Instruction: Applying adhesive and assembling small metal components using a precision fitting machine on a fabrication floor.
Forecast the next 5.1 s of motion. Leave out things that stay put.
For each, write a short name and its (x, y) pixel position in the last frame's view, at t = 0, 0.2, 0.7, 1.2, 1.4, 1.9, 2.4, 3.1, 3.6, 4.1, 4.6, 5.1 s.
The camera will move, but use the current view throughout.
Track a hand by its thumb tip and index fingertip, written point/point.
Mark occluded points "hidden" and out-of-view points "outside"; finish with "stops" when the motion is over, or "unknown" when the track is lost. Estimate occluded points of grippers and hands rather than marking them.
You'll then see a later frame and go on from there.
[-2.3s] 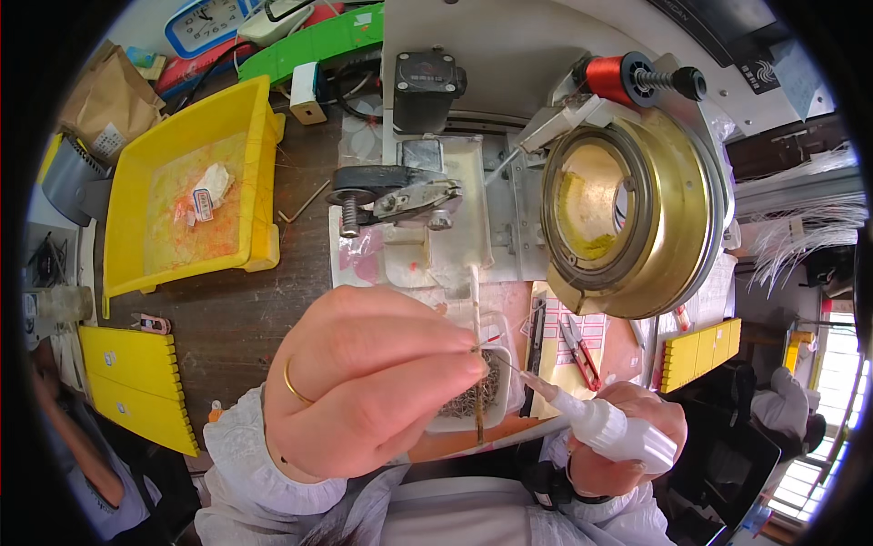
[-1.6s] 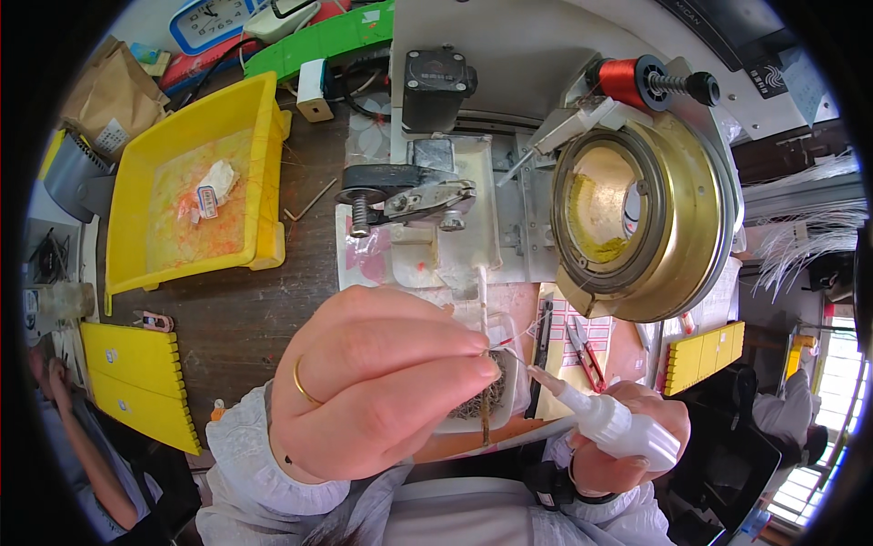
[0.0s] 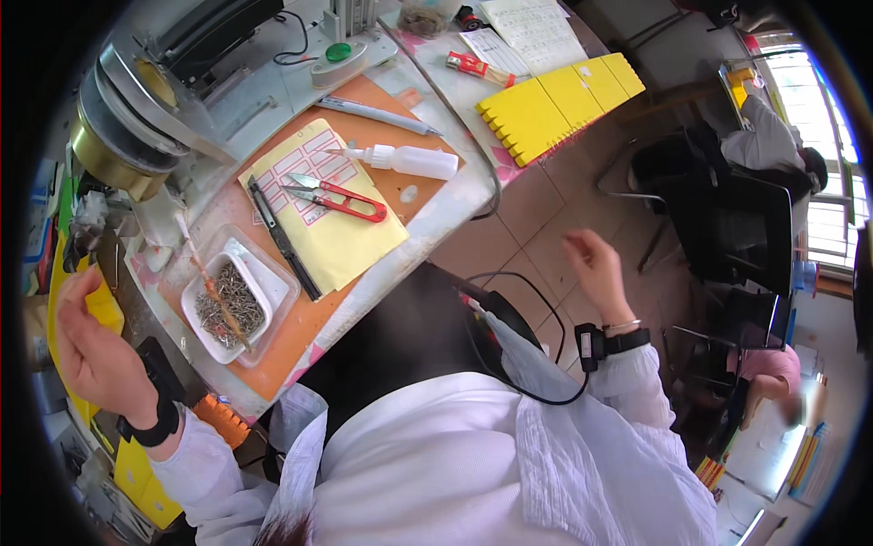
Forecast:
folded wad of white tissue: hidden hidden hidden (531, 279) (606, 263) (569, 308) (547, 333) (540, 348) (536, 322) (547, 327) (561, 323) (573, 305)
white tissue sheet: hidden hidden hidden hidden hidden hidden hidden hidden hidden (402, 326) (374, 333) (401, 508)
left hand: (75, 295)/(85, 271) (52, 342)/(46, 315) (73, 374)/(63, 345) (81, 374)/(74, 343) (150, 384)/(141, 351) (523, 369)/(511, 309) (518, 379)/(512, 345) (525, 398)/(487, 339) (475, 366)/(474, 363) (300, 383)/(331, 342) (278, 400)/(275, 317) (246, 517)/(304, 545)
right hand: (570, 251)/(569, 239) (537, 312)/(539, 307) (482, 309)/(478, 302) (556, 259)/(549, 256) (640, 234)/(634, 230) (627, 277)/(614, 225) (568, 329)/(524, 254) (571, 323)/(480, 283) (565, 381)/(447, 255) (510, 349)/(469, 275) (536, 325)/(495, 276) (600, 288)/(534, 318)

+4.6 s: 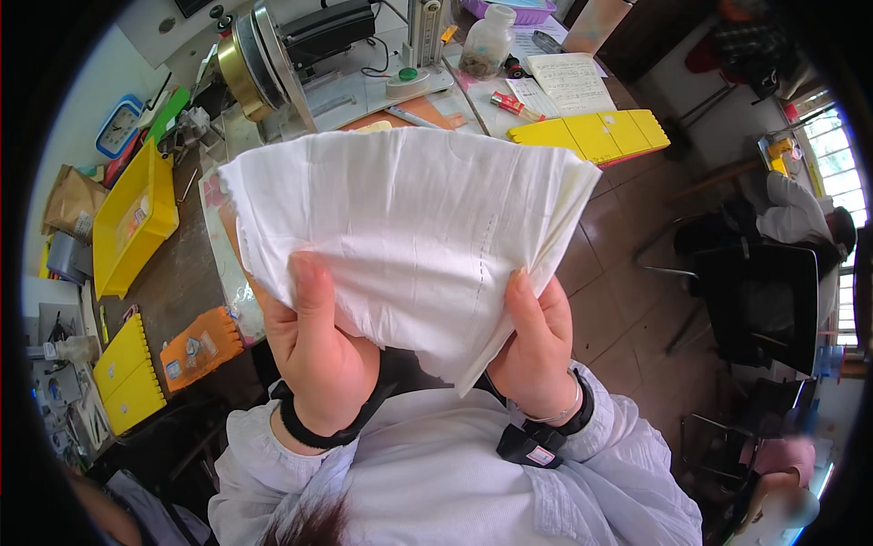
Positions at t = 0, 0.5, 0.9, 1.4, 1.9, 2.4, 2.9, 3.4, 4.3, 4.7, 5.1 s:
folded wad of white tissue: (535, 273) (551, 268) (683, 243) (517, 333) hidden hidden hidden hidden hidden hidden hidden
white tissue sheet: (375, 239) (327, 329) (249, 318) (256, 285) (263, 277) (266, 292) (264, 289) (316, 256) (328, 305) (294, 323) (249, 292)
left hand: (283, 260)/(308, 213) (217, 242)/(232, 295) (155, 230)/(156, 256) (197, 191)/(212, 203) (207, 186)/(224, 198) (213, 207)/(236, 207) (210, 207)/(239, 209) (229, 229)/(283, 189) (301, 295)/(316, 253) (247, 266)/(242, 233) (301, 385)/(257, 365)
right hand: (515, 279)/(486, 235) (578, 256)/(514, 274) (702, 226)/(691, 216) (524, 344)/(515, 338) (504, 355)/(505, 353) (486, 339)/(486, 338) (515, 356)/(513, 355) (478, 362)/(473, 359) (606, 212)/(600, 197) (356, 350)/(357, 312) (325, 364)/(280, 336)

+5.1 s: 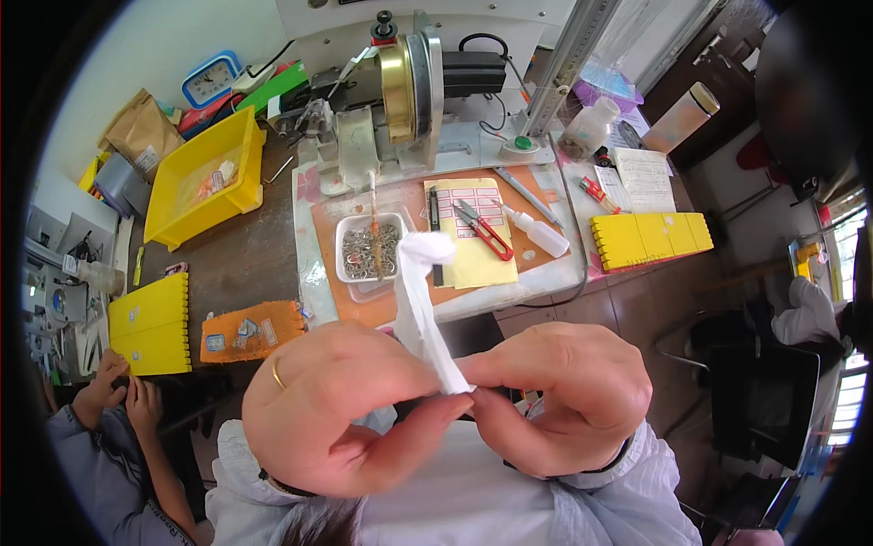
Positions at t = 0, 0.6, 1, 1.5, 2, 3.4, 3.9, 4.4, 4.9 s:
white tissue sheet: (424, 317) (448, 374) (436, 370) (437, 366) (440, 363) (442, 345) (445, 348) (464, 339) (479, 346)
left hand: (448, 403)/(440, 382) (419, 397)/(427, 376) (410, 400)/(408, 386) (406, 389)/(408, 380) (415, 400)/(404, 371) (401, 369)/(375, 315) (409, 358)/(394, 323) (398, 347)/(406, 328) (446, 379)/(439, 319)
right hand: (470, 389)/(462, 362) (467, 394)/(452, 371) (464, 398)/(465, 379) (453, 390)/(461, 370) (447, 381)/(457, 367) (525, 354)/(533, 327) (576, 340)/(573, 314) (570, 302)/(564, 283) (577, 315)/(571, 295)

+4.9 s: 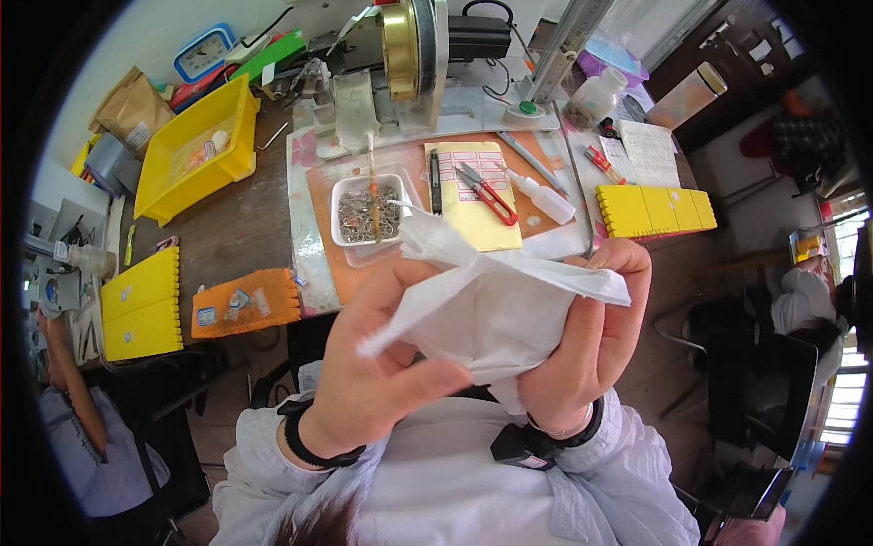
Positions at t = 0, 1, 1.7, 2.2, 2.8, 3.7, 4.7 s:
white tissue sheet: (488, 307) (486, 336) (502, 342) (454, 325) (466, 289) (460, 292) (438, 315)
left hand: (453, 343)/(444, 279) (484, 352)/(458, 280) (458, 339)/(456, 321) (425, 304)/(414, 278) (442, 331)/(412, 277) (426, 327)/(408, 276) (424, 309)/(398, 282)
right hand: (594, 276)/(587, 254) (579, 325)/(561, 285) (609, 272)/(556, 214) (491, 424)/(503, 253) (482, 324)/(483, 307) (491, 325)/(494, 304) (478, 340)/(482, 289)

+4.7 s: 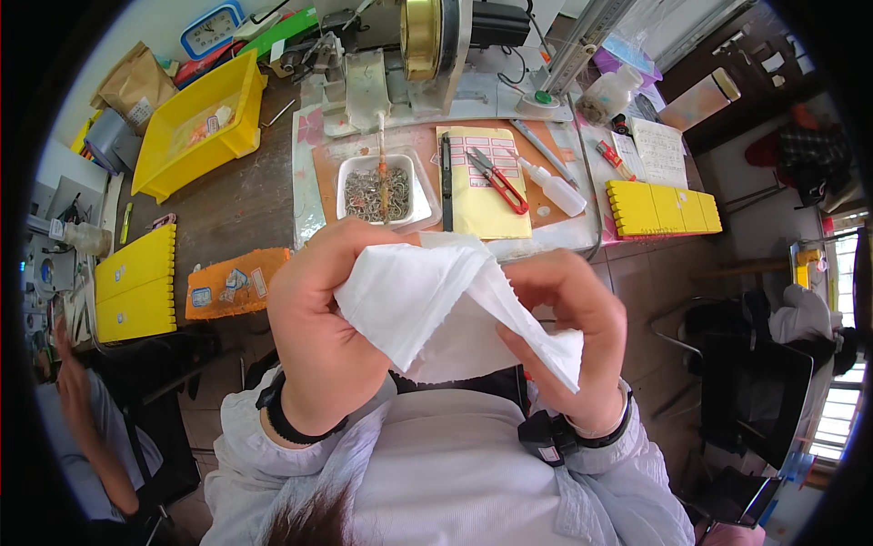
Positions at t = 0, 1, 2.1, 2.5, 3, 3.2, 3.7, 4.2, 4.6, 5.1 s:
white tissue sheet: (450, 300) (454, 308) (433, 299) (422, 300) (419, 314) (411, 300) (426, 326) (405, 328) (324, 264) (216, 225)
white tissue piece with ragged edge: hidden hidden hidden hidden hidden hidden hidden hidden (498, 299) (702, 296)
left hand: (436, 293)/(411, 263) (389, 274)/(377, 239) (406, 279)/(388, 250) (378, 271)/(360, 254) (395, 285)/(397, 256) (400, 297)/(403, 270) (443, 315)/(421, 293) (366, 264)/(346, 259) (253, 221)/(257, 197) (228, 224)/(200, 172)
right hand: (490, 328)/(497, 275) (515, 345)/(530, 304) (490, 311)/(473, 294) (478, 337)/(466, 322) (465, 351)/(467, 331) (462, 316)/(461, 286) (468, 316)/(460, 296) (450, 340)/(457, 308) (531, 285)/(522, 257) (732, 293)/(726, 265)

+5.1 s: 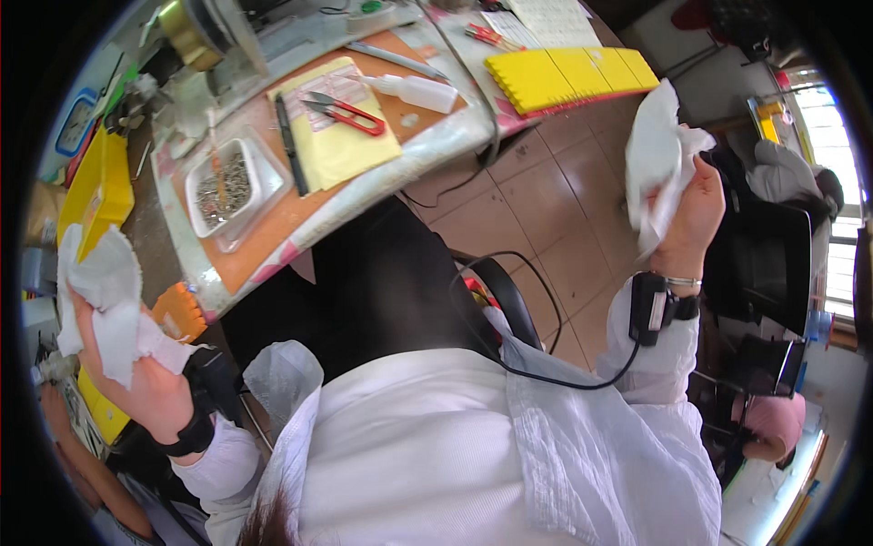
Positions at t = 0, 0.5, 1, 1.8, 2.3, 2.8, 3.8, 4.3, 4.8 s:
white tissue sheet: (109, 300) (119, 263) (154, 268) (144, 306) (225, 259) (194, 267) (212, 211) (177, 263) (176, 213)
white tissue piece with ragged edge: (659, 164) (502, 271) hidden hidden hidden hidden hidden hidden hidden
left hand: (115, 295)/(83, 265) (126, 271)/(89, 234) (171, 278)/(105, 213) (174, 357)/(97, 263) (130, 248)/(162, 198) (128, 244)/(160, 199) (170, 290)/(159, 251) (254, 335)/(175, 188) (145, 295)/(149, 262)
right hand: (695, 152)/(677, 121) (520, 280)/(513, 271) (473, 308)/(469, 305) (491, 303)/(485, 299) (471, 310)/(462, 305) (491, 296)/(483, 289) (255, 44)/(270, 19) (154, 239)/(102, 229) (265, 275)/(233, 228)

